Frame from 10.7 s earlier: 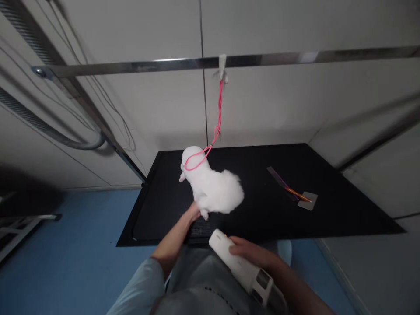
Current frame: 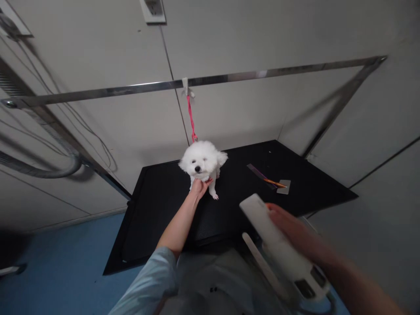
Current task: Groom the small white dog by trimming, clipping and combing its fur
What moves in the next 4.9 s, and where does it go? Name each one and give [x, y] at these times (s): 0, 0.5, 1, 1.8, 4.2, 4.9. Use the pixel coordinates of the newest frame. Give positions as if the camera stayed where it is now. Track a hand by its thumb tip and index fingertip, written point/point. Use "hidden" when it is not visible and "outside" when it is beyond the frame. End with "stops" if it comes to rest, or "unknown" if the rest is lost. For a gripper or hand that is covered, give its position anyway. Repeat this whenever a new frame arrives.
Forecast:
small white dog: [203, 164] [210, 169] [217, 173] [201, 168] [209, 178] [209, 174]
white handheld pet dryer: [283, 248] [272, 255] [262, 260] [246, 252] [243, 201] [243, 201]
purple metal grooming comb: [259, 175] [259, 175] [259, 175] [259, 175] [261, 175] [233, 172]

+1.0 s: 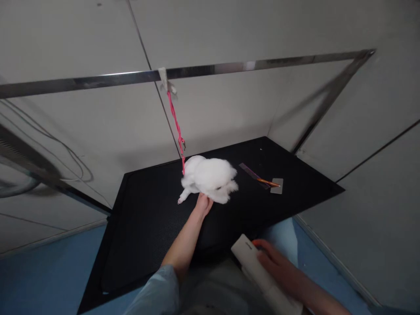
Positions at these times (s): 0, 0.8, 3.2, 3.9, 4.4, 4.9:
small white dog: [209, 178] [190, 172] [200, 183] [200, 179] [202, 177] [204, 178]
white handheld pet dryer: [264, 276] [245, 268] [238, 205] stops
purple metal grooming comb: [253, 174] [253, 174] [253, 174] [226, 174] [249, 177] [240, 198]
left hand: [213, 188]/[211, 185] [194, 190]/[187, 194] [195, 185]/[201, 180] [197, 188]/[201, 184] [203, 186]/[205, 179] [202, 187]/[205, 178]
right hand: [257, 245]/[250, 243] [235, 238]/[237, 243] [267, 182]/[269, 179] [235, 190]/[235, 197] [245, 201]/[243, 194] [242, 218]/[238, 206]

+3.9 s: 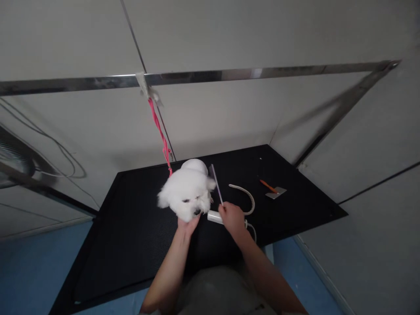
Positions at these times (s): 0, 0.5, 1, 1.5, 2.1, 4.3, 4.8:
purple metal grooming comb: [217, 186] [241, 193] [228, 216] [204, 239] [197, 242] [196, 195] [198, 192]
right hand: [224, 206]/[224, 213] [233, 221]/[232, 212] [226, 241]/[224, 226] [213, 258]/[206, 250] [216, 254]/[207, 248] [207, 197]/[209, 198] [205, 201]/[209, 204]

